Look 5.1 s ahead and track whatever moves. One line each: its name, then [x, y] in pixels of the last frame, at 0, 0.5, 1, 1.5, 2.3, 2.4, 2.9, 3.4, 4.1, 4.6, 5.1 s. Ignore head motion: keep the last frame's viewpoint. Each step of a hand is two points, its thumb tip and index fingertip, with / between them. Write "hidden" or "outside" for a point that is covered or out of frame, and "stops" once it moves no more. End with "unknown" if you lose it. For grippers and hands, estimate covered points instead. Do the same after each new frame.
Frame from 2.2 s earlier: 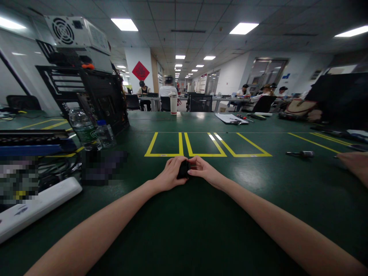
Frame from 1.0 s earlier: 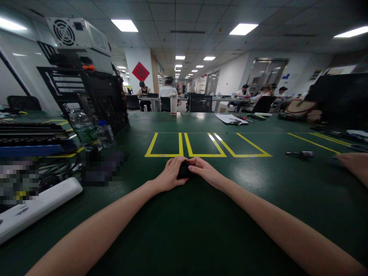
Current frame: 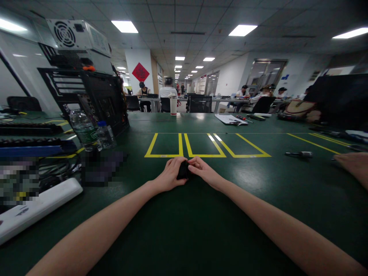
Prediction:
black computer mouse: [183, 170] [183, 170] [183, 170] [183, 170] [183, 170] [184, 170] [188, 166] [186, 167] [45, 249] [167, 168] [189, 167]
left hand: [186, 179]/[189, 161] [186, 180]/[189, 162] [186, 179]/[189, 161] [186, 180]/[189, 161] [185, 180]/[188, 161] [185, 180]/[188, 161] [186, 174]/[184, 157] [185, 174]/[182, 158] [59, 249]/[71, 217] [171, 176]/[171, 162] [192, 175]/[194, 158]
right hand: [190, 168]/[189, 164] [189, 173]/[188, 164] [188, 169]/[187, 163] [189, 172]/[190, 165] [189, 173]/[192, 167] [190, 170]/[191, 165] [194, 170]/[196, 161] [191, 176]/[190, 167] [39, 267]/[53, 232] [184, 162]/[183, 160] [193, 169]/[193, 163]

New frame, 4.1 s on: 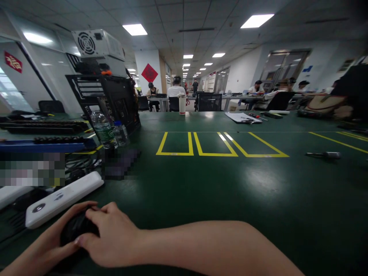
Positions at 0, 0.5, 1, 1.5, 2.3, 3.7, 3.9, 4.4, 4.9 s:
black computer mouse: [79, 228] [178, 166] [201, 165] [198, 166] stops
left hand: [89, 230]/[97, 205] [182, 173]/[182, 159] [204, 173]/[206, 156] [204, 176]/[206, 156] stops
right hand: [78, 242]/[85, 216] [196, 160]/[194, 158] [204, 167]/[204, 161] [203, 171]/[202, 160] [203, 169]/[200, 162] [202, 172]/[201, 165] [202, 175]/[202, 166] [202, 176]/[202, 165] [202, 173]/[202, 164]

